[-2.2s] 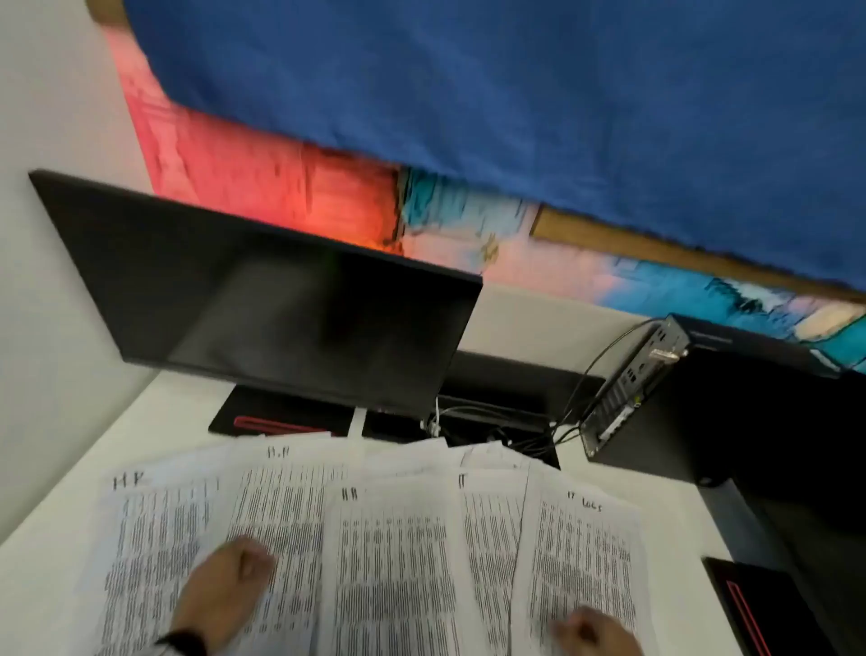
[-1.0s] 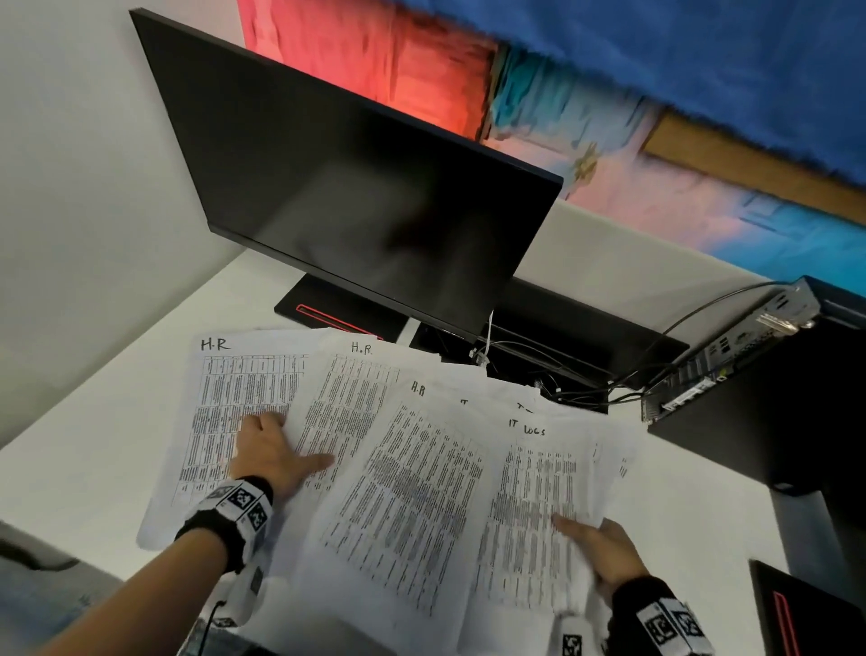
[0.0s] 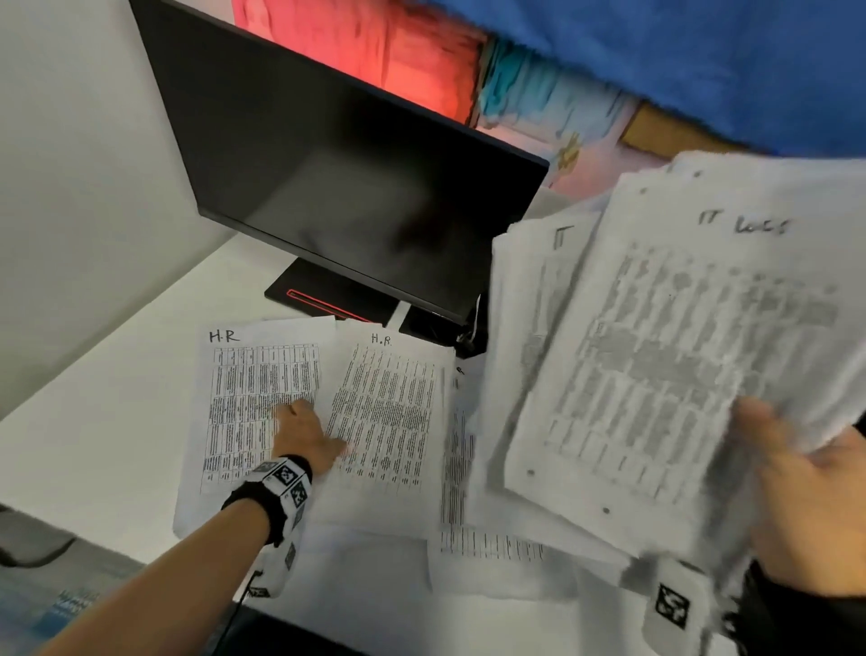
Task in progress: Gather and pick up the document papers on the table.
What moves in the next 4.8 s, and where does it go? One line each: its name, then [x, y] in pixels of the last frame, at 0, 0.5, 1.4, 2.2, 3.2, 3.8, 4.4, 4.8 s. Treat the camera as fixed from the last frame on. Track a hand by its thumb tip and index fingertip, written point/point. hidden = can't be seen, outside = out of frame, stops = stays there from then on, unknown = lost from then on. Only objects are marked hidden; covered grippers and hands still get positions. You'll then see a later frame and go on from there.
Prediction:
stack of printed document papers: [541, 406] [478, 432] [415, 460] [423, 473] [397, 456] [403, 459] [371, 439] [410, 286]
left hand: [346, 443]/[304, 408] [325, 434]/[306, 415] [311, 435]/[271, 410] [309, 410]/[272, 401] [326, 428]/[332, 400] [340, 402]/[291, 389] [336, 423]/[317, 385] [340, 340]/[329, 293]
right hand: [741, 399]/[729, 402] [612, 425]/[607, 429] [473, 432]/[482, 440] [565, 473]/[605, 462] [486, 486]/[489, 513] [486, 437]/[523, 445] [410, 442]/[432, 443] [438, 351]/[448, 326]

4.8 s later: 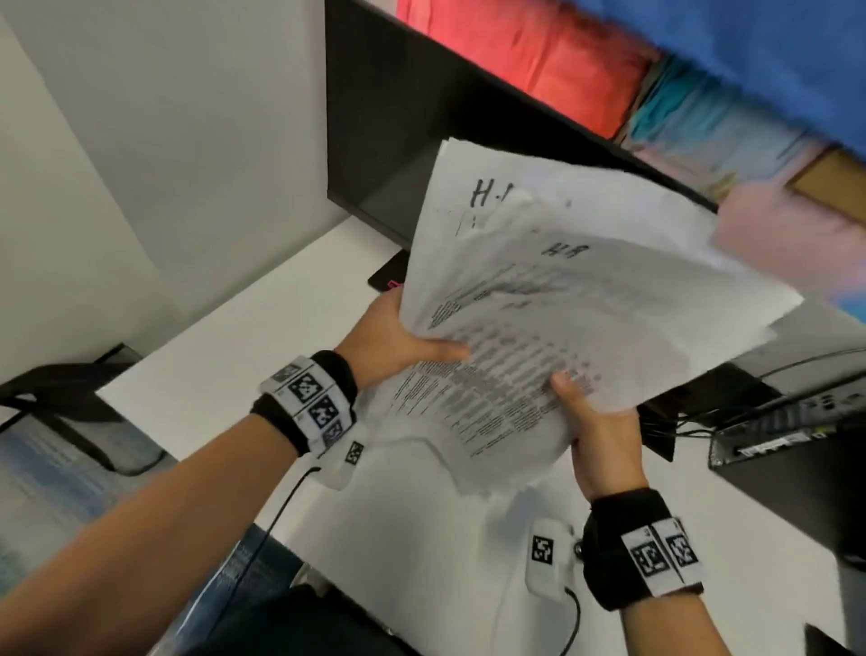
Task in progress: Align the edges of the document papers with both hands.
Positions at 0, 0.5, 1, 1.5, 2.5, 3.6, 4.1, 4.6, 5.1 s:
stack of printed document papers: [541, 311] [503, 340] [544, 289] [545, 302] [515, 380] [546, 368] [524, 366] [531, 362] [549, 371]
left hand: [466, 354]/[458, 303] [479, 288]/[450, 247] [445, 233]/[452, 216] [456, 280]/[415, 243] [443, 268]/[435, 297] [479, 325]/[465, 305] [460, 277]/[451, 289] [474, 342]/[455, 311] [473, 332]/[469, 309]
right hand: [555, 381]/[565, 356] [524, 378]/[554, 344] [601, 378]/[586, 368] [609, 380]/[621, 372] [601, 413]/[611, 403] [610, 427]/[620, 416] [619, 411]/[650, 369] [614, 414]/[616, 398] [613, 428]/[628, 419]

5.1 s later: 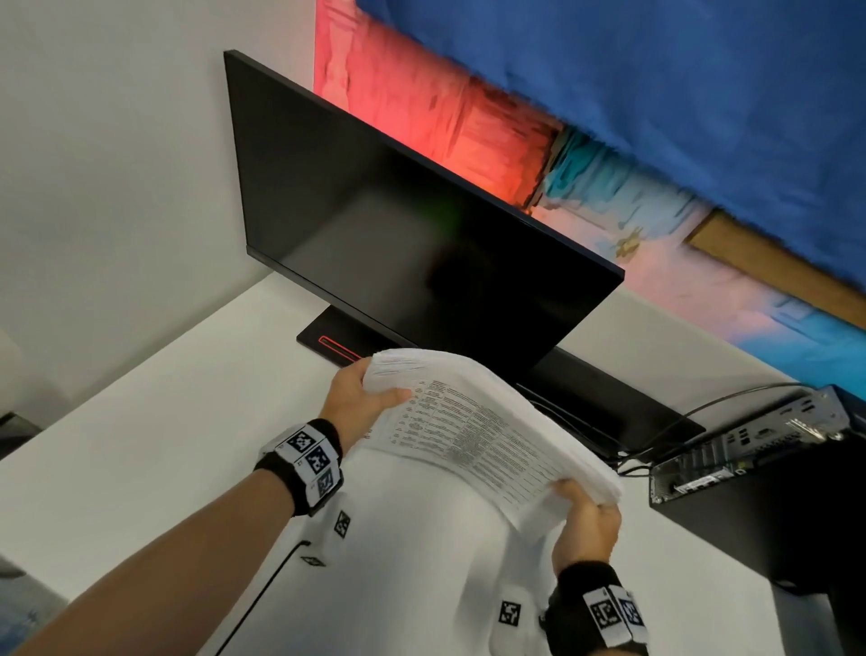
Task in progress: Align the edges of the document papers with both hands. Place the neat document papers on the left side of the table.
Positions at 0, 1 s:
left hand: [403, 398]/[399, 373] [420, 369]/[403, 360]
right hand: [552, 487]/[566, 475] [556, 475]/[600, 449]

